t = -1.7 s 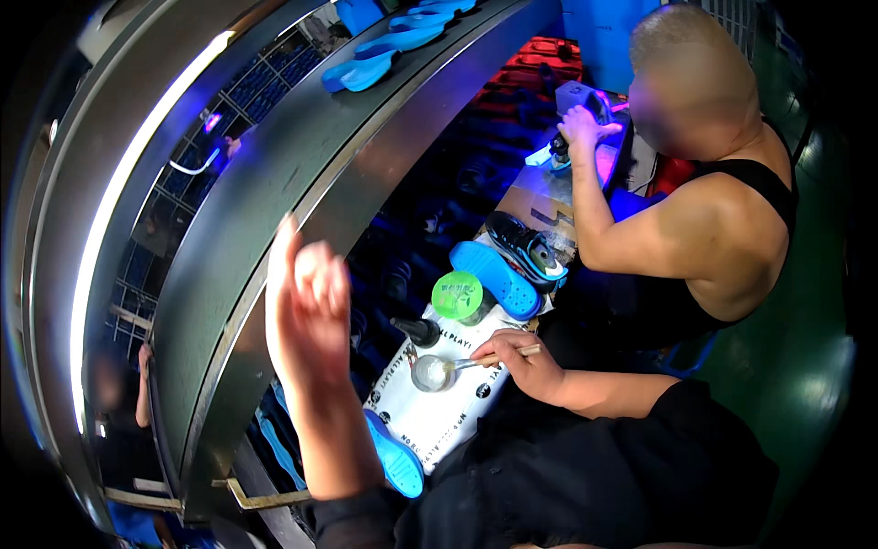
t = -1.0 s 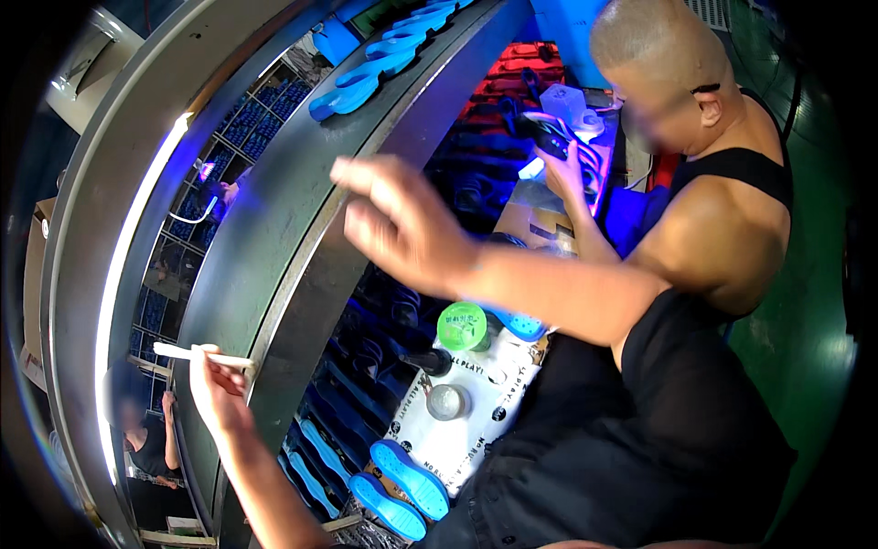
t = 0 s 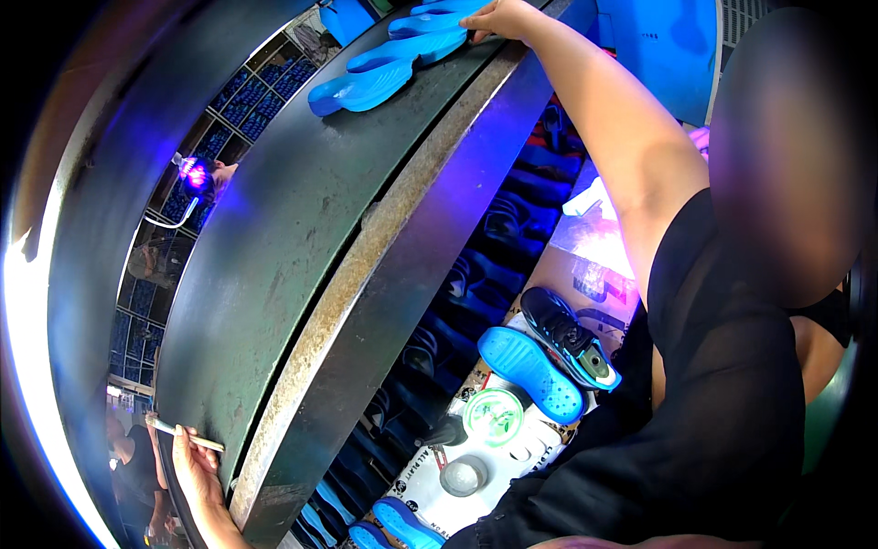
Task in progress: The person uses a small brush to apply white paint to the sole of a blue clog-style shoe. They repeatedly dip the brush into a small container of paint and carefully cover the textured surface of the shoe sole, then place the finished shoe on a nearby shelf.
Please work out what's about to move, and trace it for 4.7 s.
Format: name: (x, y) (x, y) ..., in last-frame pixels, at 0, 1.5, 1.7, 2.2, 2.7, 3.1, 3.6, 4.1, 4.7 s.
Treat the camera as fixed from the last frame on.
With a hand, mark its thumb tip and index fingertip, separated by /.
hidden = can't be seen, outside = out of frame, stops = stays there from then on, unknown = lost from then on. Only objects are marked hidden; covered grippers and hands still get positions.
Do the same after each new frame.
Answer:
small wooden-handled brush: (187, 436) (190, 415) (189, 423) (184, 424) (181, 424) (182, 421) (184, 417) (186, 432) outside
left hand: (177, 426)/(189, 432) (187, 405)/(204, 412) (186, 415)/(203, 420) (181, 417)/(198, 421) (176, 415)/(194, 419) unknown
right hand: (464, 36)/(475, 37) outside unknown

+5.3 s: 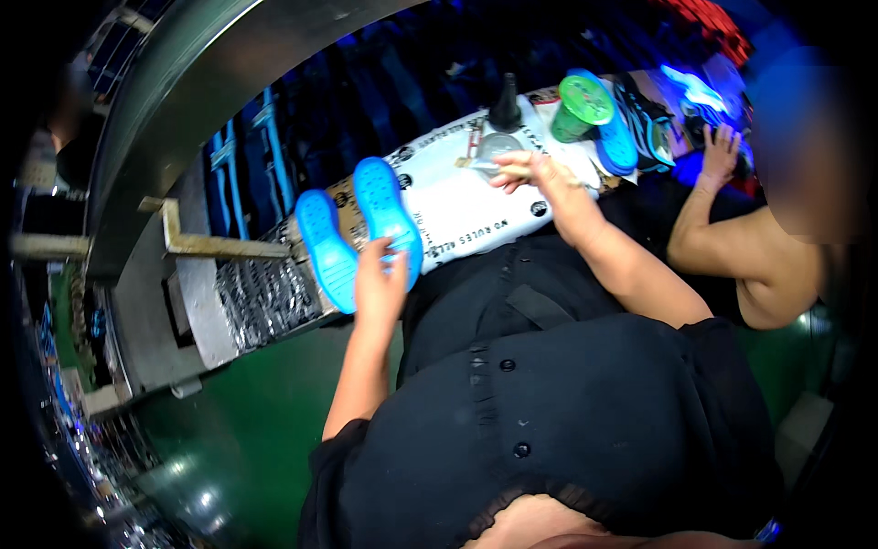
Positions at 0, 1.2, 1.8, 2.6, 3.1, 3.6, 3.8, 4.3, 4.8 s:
small wooden-handled brush: (505, 169) (537, 147) (522, 214) (519, 215) (517, 218) (511, 228) (527, 225) (579, 193) (607, 186)
stack of blue shoe soles: (387, 215) (386, 203) (314, 161) (311, 170) (314, 171) (301, 191) (302, 191) (563, 62) hidden
left hand: (402, 254)/(391, 242) (384, 239)/(396, 240) (415, 224)/(395, 209) (422, 235)/(414, 226) (427, 237)/(420, 226) (426, 235)/(409, 217) (424, 231)/(408, 214) (496, 232)/(470, 155) outside
right hand: (533, 158)/(502, 163) (523, 135)/(521, 147) (503, 209)/(500, 211) (495, 210)/(496, 212) (491, 218)/(495, 220) (482, 227)/(491, 227) (498, 218)/(503, 223) (568, 179)/(559, 196) (602, 168)/(589, 187)

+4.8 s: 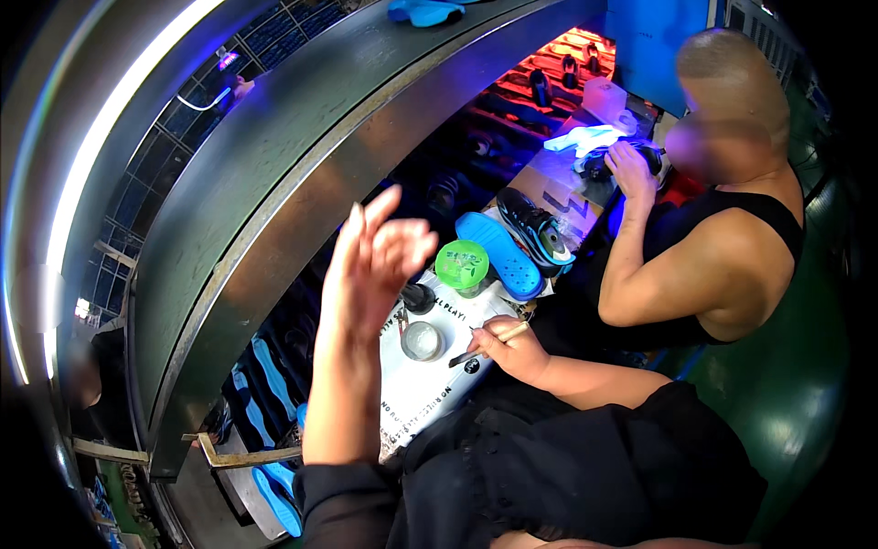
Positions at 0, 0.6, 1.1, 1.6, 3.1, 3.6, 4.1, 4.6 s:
small wooden-handled brush: (488, 343) (446, 367) (451, 366) (428, 390) (418, 420) (420, 415) (460, 369) (493, 341)
stack of blue shoe soles: (302, 416) (336, 436) (363, 463) (300, 418) (289, 424) (295, 426) (319, 388) (391, 35)
left hand: (350, 210)/(396, 197) (348, 461)/(334, 455) (375, 483)/(374, 480) (367, 435)/(347, 425) (371, 437)/(353, 433) (373, 437)/(351, 428) (348, 463)/(342, 403) (339, 196)/(358, 176)
right hand: (474, 335)/(476, 351) (429, 360)/(435, 373) (436, 355)/(441, 369) (409, 379)/(416, 392) (401, 423)/(412, 423) (404, 415)/(413, 415) (441, 367)/(447, 375) (484, 330)/(482, 345)

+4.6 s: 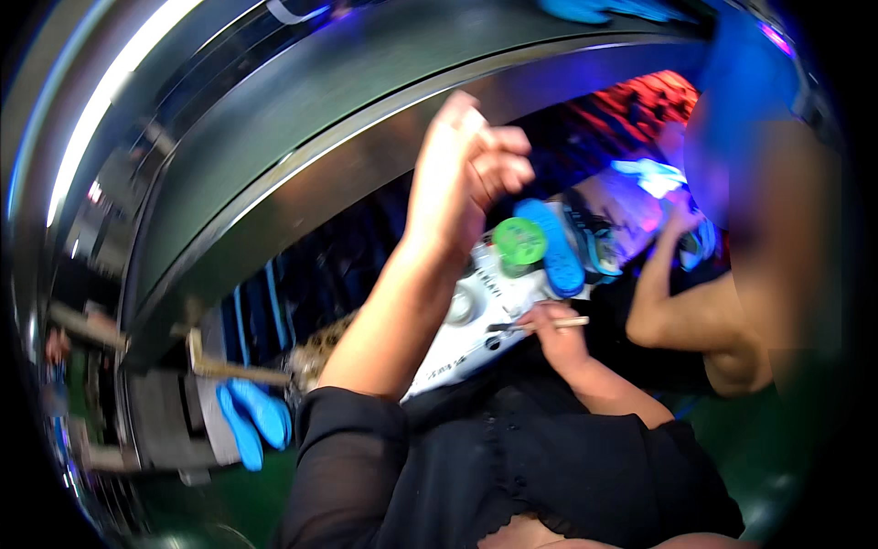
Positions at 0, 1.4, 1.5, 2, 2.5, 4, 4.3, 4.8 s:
small wooden-handled brush: (538, 324) (461, 343) (462, 341) (456, 345) (492, 347) (481, 296) (485, 291) (460, 329)
stack of blue shoe soles: (240, 427) (259, 427) (261, 426) (329, 474) (349, 387) (370, 361) (342, 356) (299, 334)
stack of blue shoe soles: hidden hidden (238, 411) (301, 456) (311, 385) (354, 376) stops
stack of blue shoe soles: (263, 412) (226, 409) (226, 408) (289, 436) (296, 377) (309, 388) stops
left hand: (473, 124)/(486, 116) (237, 448)/(243, 447) (238, 444)/(243, 443) (294, 478)/(302, 472) (318, 420)/(304, 417) (362, 389)/(365, 387) (359, 394)/(363, 378) (365, 375)/(348, 360)
right hand: (534, 310)/(525, 324) (452, 324)/(456, 340) (454, 322)/(457, 338) (449, 329)/(450, 344) (479, 332)/(475, 346) (466, 288)/(472, 292) (471, 283)/(474, 292) (450, 316)/(445, 326)

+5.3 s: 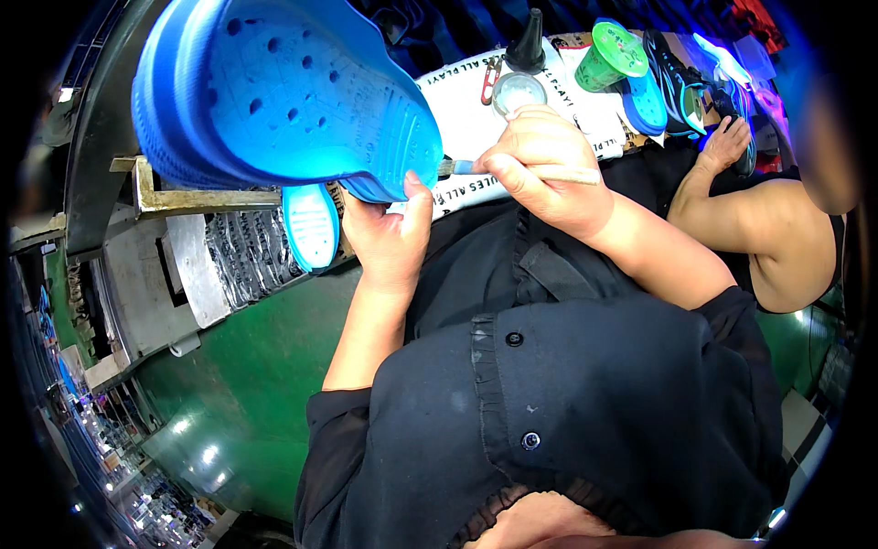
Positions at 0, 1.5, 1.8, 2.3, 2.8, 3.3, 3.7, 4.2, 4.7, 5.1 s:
small wooden-handled brush: (519, 169) (523, 182) (522, 178) (576, 152) (599, 141) (568, 139) (562, 144) (559, 133) (530, 172) (535, 172)
stack of blue shoe soles: (291, 99) (275, 170) (291, 185) (236, 83) hidden hidden hidden hidden hidden hidden
stack of blue shoe soles: (382, 177) (382, 177) (382, 177) (382, 177) (382, 177) (382, 177) (382, 177) (308, 139) (322, 92) (323, 92)
left hand: (414, 178)/(377, 157) (413, 188)/(385, 163) (418, 188)/(389, 165) (370, 176)/(307, 131) unknown
right hand: (492, 163)/(497, 168) (485, 175)/(500, 178) (482, 171)/(495, 173) (554, 139)/(547, 145) (593, 119)/(581, 141) (557, 119)/(543, 142) (550, 123)/(537, 143) (549, 107)/(533, 133) (510, 158)/(515, 171) (511, 158)/(515, 169)

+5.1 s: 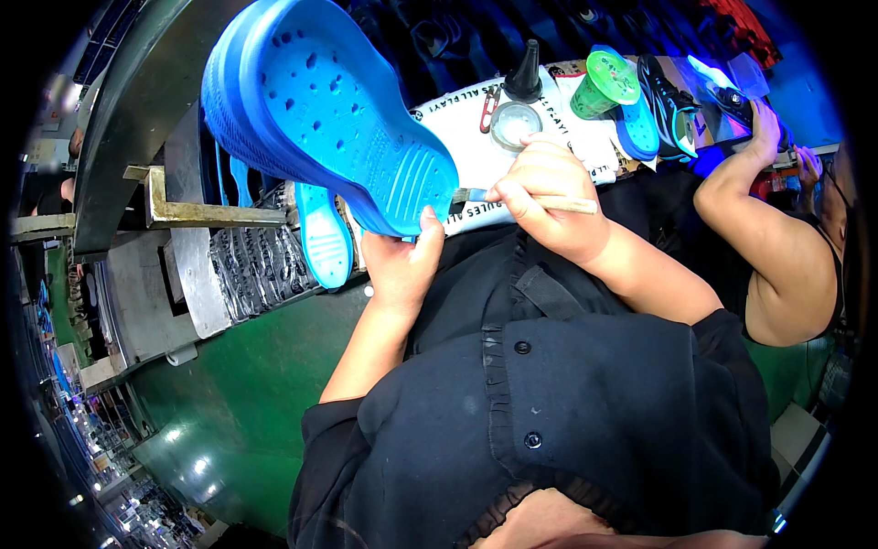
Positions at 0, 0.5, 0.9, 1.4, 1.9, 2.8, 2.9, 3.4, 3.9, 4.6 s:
small wooden-handled brush: (527, 200) (532, 204) (531, 214) (544, 204) (579, 176) (559, 171) (559, 175) (571, 179) (544, 197) (547, 197)
stack of blue shoe soles: (332, 118) (326, 124) (313, 131) (307, 128) outside hidden hidden hidden hidden hidden
stack of blue shoe soles: hidden hidden hidden hidden hidden (376, 203) (376, 200) (353, 151) (349, 108) (341, 115)
left hand: (429, 213)/(419, 195) (431, 213)/(419, 192) (430, 211)/(414, 190) (425, 210)/(407, 186) (443, 111)/(433, 45) (365, 237)/(348, 228) (365, 232)/(349, 225) (399, 198)/(389, 181) (435, 200)/(411, 176) (433, 206)/(412, 185)
right hand: (505, 187)/(509, 197) (511, 200)/(514, 204) (508, 206)/(514, 212) (525, 188)/(527, 197) (573, 157)/(563, 175) (550, 155)/(539, 173) (550, 157)/(539, 174) (571, 151)/(548, 175) (522, 186)/(522, 196) (521, 190)/(525, 196)

